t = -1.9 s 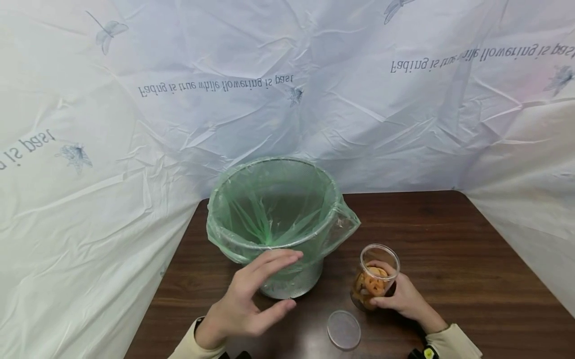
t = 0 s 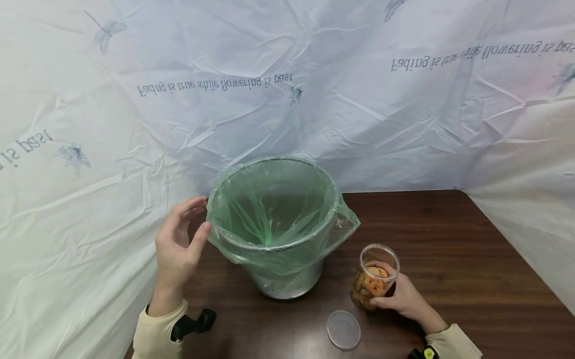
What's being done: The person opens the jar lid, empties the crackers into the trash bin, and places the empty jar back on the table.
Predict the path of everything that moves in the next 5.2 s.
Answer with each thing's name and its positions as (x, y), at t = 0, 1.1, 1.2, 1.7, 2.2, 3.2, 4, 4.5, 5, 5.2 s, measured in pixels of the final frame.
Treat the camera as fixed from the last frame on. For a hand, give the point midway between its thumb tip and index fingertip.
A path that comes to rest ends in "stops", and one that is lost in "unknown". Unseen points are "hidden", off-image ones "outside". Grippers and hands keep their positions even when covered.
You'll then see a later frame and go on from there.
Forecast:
clear plastic jar: (375, 277) (374, 277) (374, 277) (374, 277) (375, 278) (375, 272) (381, 263) (385, 258) (388, 253) (390, 250)
bunch of golden crackers: (372, 285) (372, 285) (372, 285) (371, 285) (372, 285) (372, 281) (378, 272) (382, 268) (386, 263) (389, 260)
right hand: (373, 284) (373, 284) (373, 284) (373, 284) (374, 285) (375, 278) (381, 267) (385, 263) (389, 259) (391, 257)

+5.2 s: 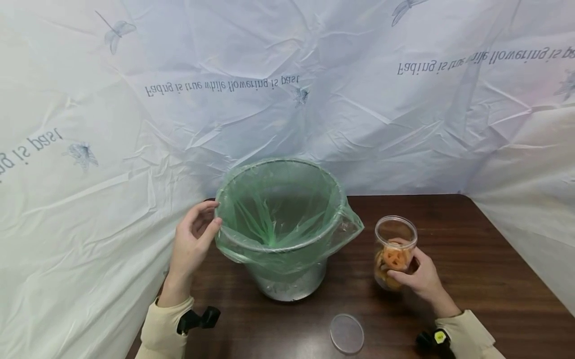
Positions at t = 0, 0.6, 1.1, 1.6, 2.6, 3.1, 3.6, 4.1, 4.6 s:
clear plastic jar: (394, 253) (393, 247) (392, 240) (392, 237) (389, 226) (386, 219) (384, 212) (382, 208) (379, 202)
bunch of golden crackers: (393, 263) (393, 257) (394, 249) (394, 245) (393, 234) (390, 227) (388, 220) (388, 215) (385, 210)
right hand: (395, 260) (397, 253) (396, 248) (394, 243) (392, 233) (389, 227) (387, 223) (388, 219) (385, 212)

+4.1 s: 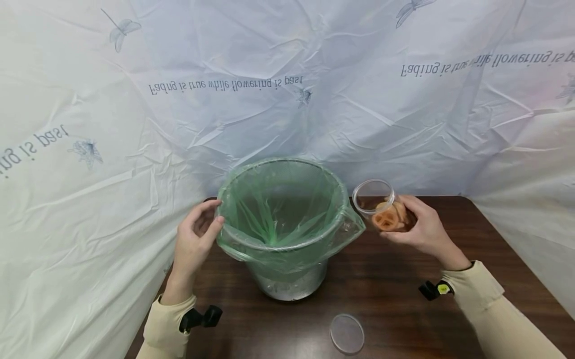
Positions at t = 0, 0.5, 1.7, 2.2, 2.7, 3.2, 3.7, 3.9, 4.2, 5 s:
clear plastic jar: (384, 208) (381, 203) (376, 196) (373, 191) (370, 188) (370, 186) (368, 184) (367, 183) (365, 182) (362, 179)
bunch of golden crackers: (390, 216) (388, 211) (384, 203) (383, 197) (381, 193) (380, 190) (379, 186) (377, 184) (375, 183) (370, 179)
right hand: (390, 220) (387, 213) (382, 206) (381, 199) (383, 195) (380, 189) (377, 187) (378, 184) (374, 184) (372, 178)

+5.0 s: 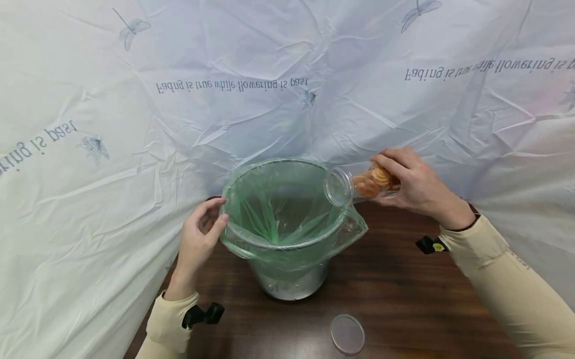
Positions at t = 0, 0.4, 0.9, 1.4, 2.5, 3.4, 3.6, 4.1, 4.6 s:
clear plastic jar: (366, 181) (366, 180) (363, 178) (360, 177) (358, 176) (357, 173) (357, 172) (353, 173) (351, 175)
bunch of golden crackers: (374, 181) (374, 179) (370, 177) (365, 177) (363, 177) (347, 184) (347, 184) (337, 192) (334, 189)
right hand: (376, 179) (376, 177) (375, 175) (372, 173) (369, 172) (364, 163) (363, 162) (359, 160) (357, 169)

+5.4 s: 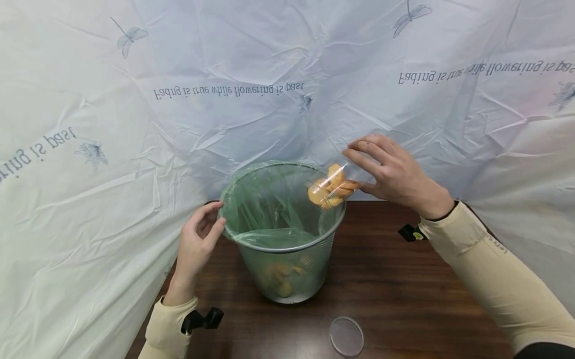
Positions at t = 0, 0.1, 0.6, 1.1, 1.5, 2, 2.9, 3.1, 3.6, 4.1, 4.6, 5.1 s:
clear plastic jar: (347, 175) (347, 174) (345, 173) (342, 170) (341, 170) (338, 170) (335, 168) (335, 167) (333, 169) (330, 169) (328, 171) (325, 172)
bunch of golden crackers: (332, 188) (332, 188) (330, 187) (327, 184) (326, 185) (324, 185) (319, 186) (319, 186) (319, 188) (318, 187) (317, 189) (314, 193)
right hand: (354, 168) (354, 168) (354, 168) (351, 166) (350, 166) (348, 166) (337, 163) (336, 164) (335, 164) (332, 163) (328, 163) (325, 161)

